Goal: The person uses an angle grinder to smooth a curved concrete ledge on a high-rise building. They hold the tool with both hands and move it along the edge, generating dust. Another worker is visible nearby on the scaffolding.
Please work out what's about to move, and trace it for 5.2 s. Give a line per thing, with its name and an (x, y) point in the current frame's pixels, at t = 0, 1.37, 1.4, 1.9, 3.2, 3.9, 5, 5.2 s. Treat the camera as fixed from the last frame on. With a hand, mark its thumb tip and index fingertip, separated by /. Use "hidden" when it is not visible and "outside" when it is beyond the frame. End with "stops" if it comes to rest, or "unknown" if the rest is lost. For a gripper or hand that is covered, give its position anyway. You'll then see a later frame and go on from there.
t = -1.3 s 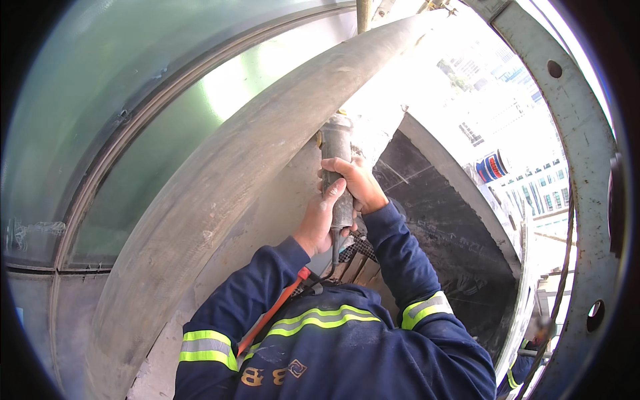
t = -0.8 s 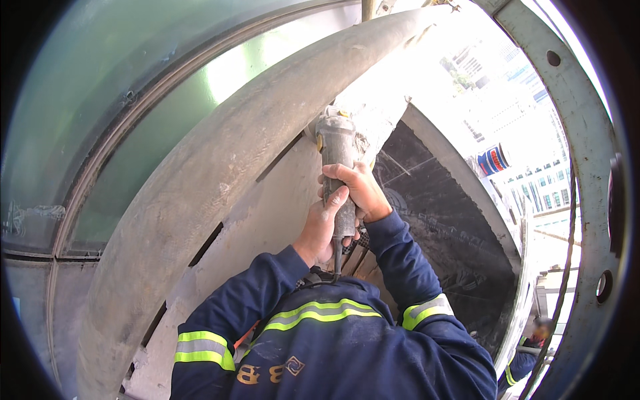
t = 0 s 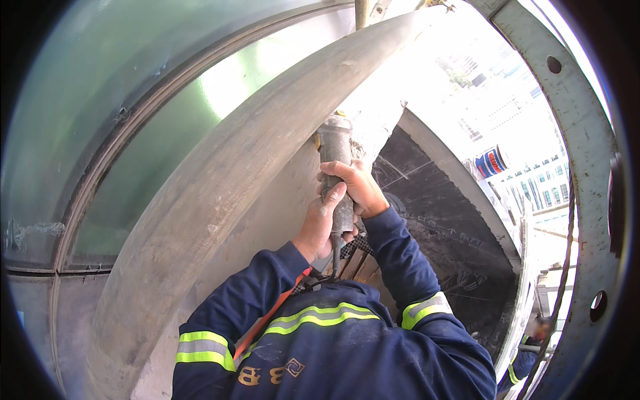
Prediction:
grey angle grinder: (336, 170) (332, 185) (332, 185) (335, 169) (329, 186) (333, 167) (326, 189) (328, 182)
left hand: (338, 181)/(352, 202) (334, 203)/(347, 222) (334, 202)/(347, 221) (334, 181)/(349, 201) (330, 202)/(345, 222) (333, 178)/(348, 199) (326, 205)/(341, 224) (328, 197)/(344, 216)
right hand: (327, 168)/(322, 172) (322, 187)/(317, 189) (323, 186)/(318, 188) (325, 165)/(320, 172) (319, 185)/(315, 189) (322, 164)/(319, 169) (316, 188)/(312, 190) (318, 182)/(314, 183)

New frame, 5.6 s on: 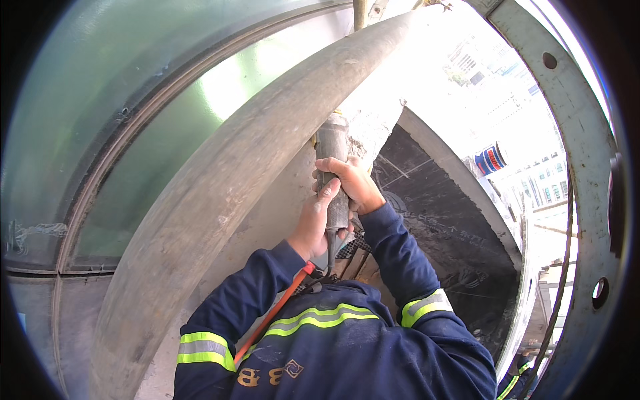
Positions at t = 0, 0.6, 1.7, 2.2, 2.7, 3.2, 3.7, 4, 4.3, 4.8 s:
grey angle grinder: (333, 166) (328, 183) (330, 168) (328, 179) (323, 189) (326, 178) (327, 173) (324, 183) (321, 189) (323, 182)
left hand: (333, 178)/(349, 199) (328, 198)/(343, 218) (329, 181)/(346, 200) (328, 194)/(343, 212) (321, 206)/(338, 224) (325, 194)/(341, 211) (323, 187)/(340, 205) (320, 200)/(338, 218) (317, 208)/(336, 226) (319, 199)/(340, 217)
right hand: (322, 166)/(319, 171) (318, 182)/(314, 186) (320, 168)/(316, 174) (318, 178)/(315, 184) (312, 189)/(309, 193) (316, 179)/(314, 180) (315, 173)/(314, 177) (312, 184)/(312, 191) (309, 191)/(308, 197) (312, 182)/(310, 189)

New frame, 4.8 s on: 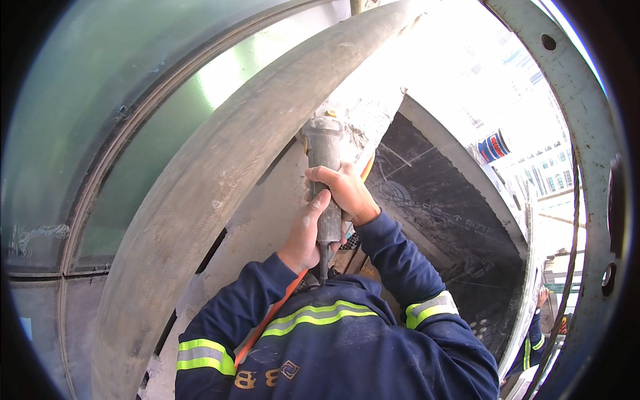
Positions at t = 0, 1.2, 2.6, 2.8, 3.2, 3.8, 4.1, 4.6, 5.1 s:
grey angle grinder: (324, 172) (319, 188) (319, 176) (318, 182) (314, 188) (321, 171) (321, 165) (317, 189) (316, 189)
left hand: (321, 189)/(342, 206) (314, 205)/(336, 224) (310, 192)/(332, 213) (307, 198)/(330, 218) (304, 206)/(328, 225) (312, 184)/(334, 202) (313, 178)/(335, 198) (308, 204)/(331, 222) (306, 204)/(332, 225)
right hand: (313, 172)/(312, 179) (307, 186)/(309, 193) (305, 175)/(307, 183) (304, 181)/(307, 189) (300, 191)/(306, 193) (307, 169)/(308, 178) (308, 162)/(310, 172) (301, 188)/(313, 187) (302, 186)/(305, 194)

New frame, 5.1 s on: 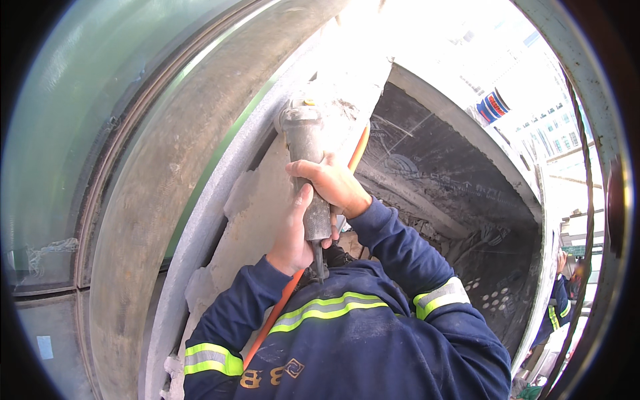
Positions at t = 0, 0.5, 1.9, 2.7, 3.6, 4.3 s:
grey angle grinder: (309, 166) (312, 145) (311, 156) (309, 162) stops
left hand: (300, 182)/(331, 201) (304, 156)/(331, 174) (306, 171)/(333, 188) (306, 178)/(331, 196) stops
right hand: (293, 165)/(300, 174) (296, 142)/(303, 155) (297, 155)/(301, 164) (295, 164)/(299, 168) stops

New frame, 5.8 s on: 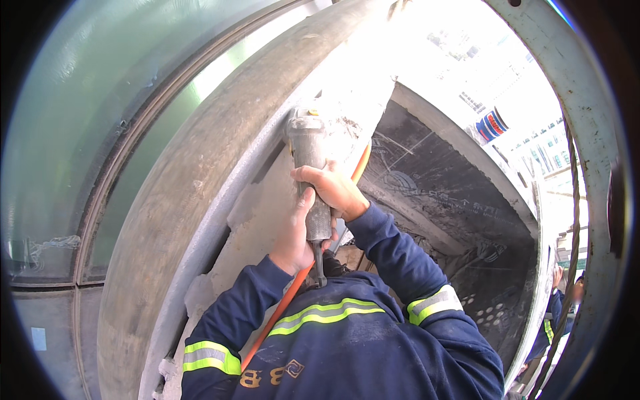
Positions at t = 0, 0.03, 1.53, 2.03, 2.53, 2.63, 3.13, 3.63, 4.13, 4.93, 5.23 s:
grey angle grinder: (312, 172) (310, 174) (307, 167) (305, 189) (304, 194) (305, 189) (307, 168) (305, 187) (302, 197) (306, 171) (304, 186)
left hand: (304, 187)/(328, 203) (304, 190)/(327, 205) (300, 181)/(325, 200) (294, 203)/(321, 219) (294, 209)/(322, 227) (296, 205)/(323, 223) (300, 181)/(326, 200) (296, 200)/(322, 215) (292, 212)/(321, 230) (300, 185)/(323, 200) (297, 202)/(323, 217)
right hand: (297, 170)/(302, 178) (297, 172)/(302, 181) (293, 165)/(298, 174) (290, 187)/(298, 196) (288, 194)/(296, 200) (289, 189)/(296, 197) (294, 167)/(299, 178) (290, 186)/(299, 192) (288, 196)/(297, 203) (292, 171)/(301, 178) (289, 184)/(303, 189)

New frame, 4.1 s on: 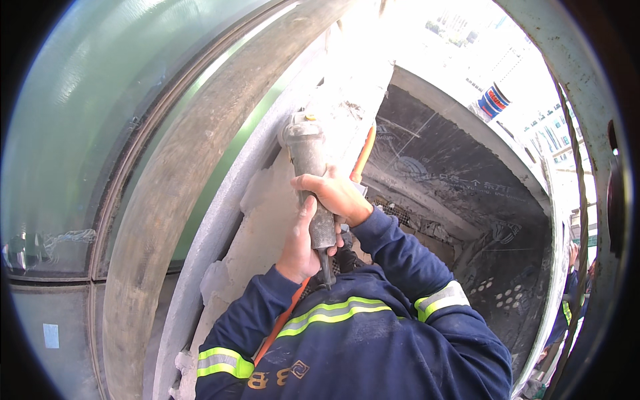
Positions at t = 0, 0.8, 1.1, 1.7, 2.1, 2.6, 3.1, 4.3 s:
grey angle grinder: (312, 180) (315, 156) (313, 171) (312, 181) (317, 165) (315, 163) (313, 184) (314, 161)
left hand: (303, 195)/(333, 212) (309, 169)/(333, 184) (307, 185)/(334, 199) (306, 198)/(334, 214) (310, 179)/(337, 195) (311, 178)/(337, 191) (309, 200)/(335, 215) (308, 176)/(335, 190)
right hand: (298, 180)/(308, 188) (301, 156)/(311, 165) (298, 169)/(313, 175) (296, 186)/(307, 188) (301, 165)/(309, 171) (301, 164)/(310, 168) (300, 185)/(311, 184) (300, 162)/(306, 169)

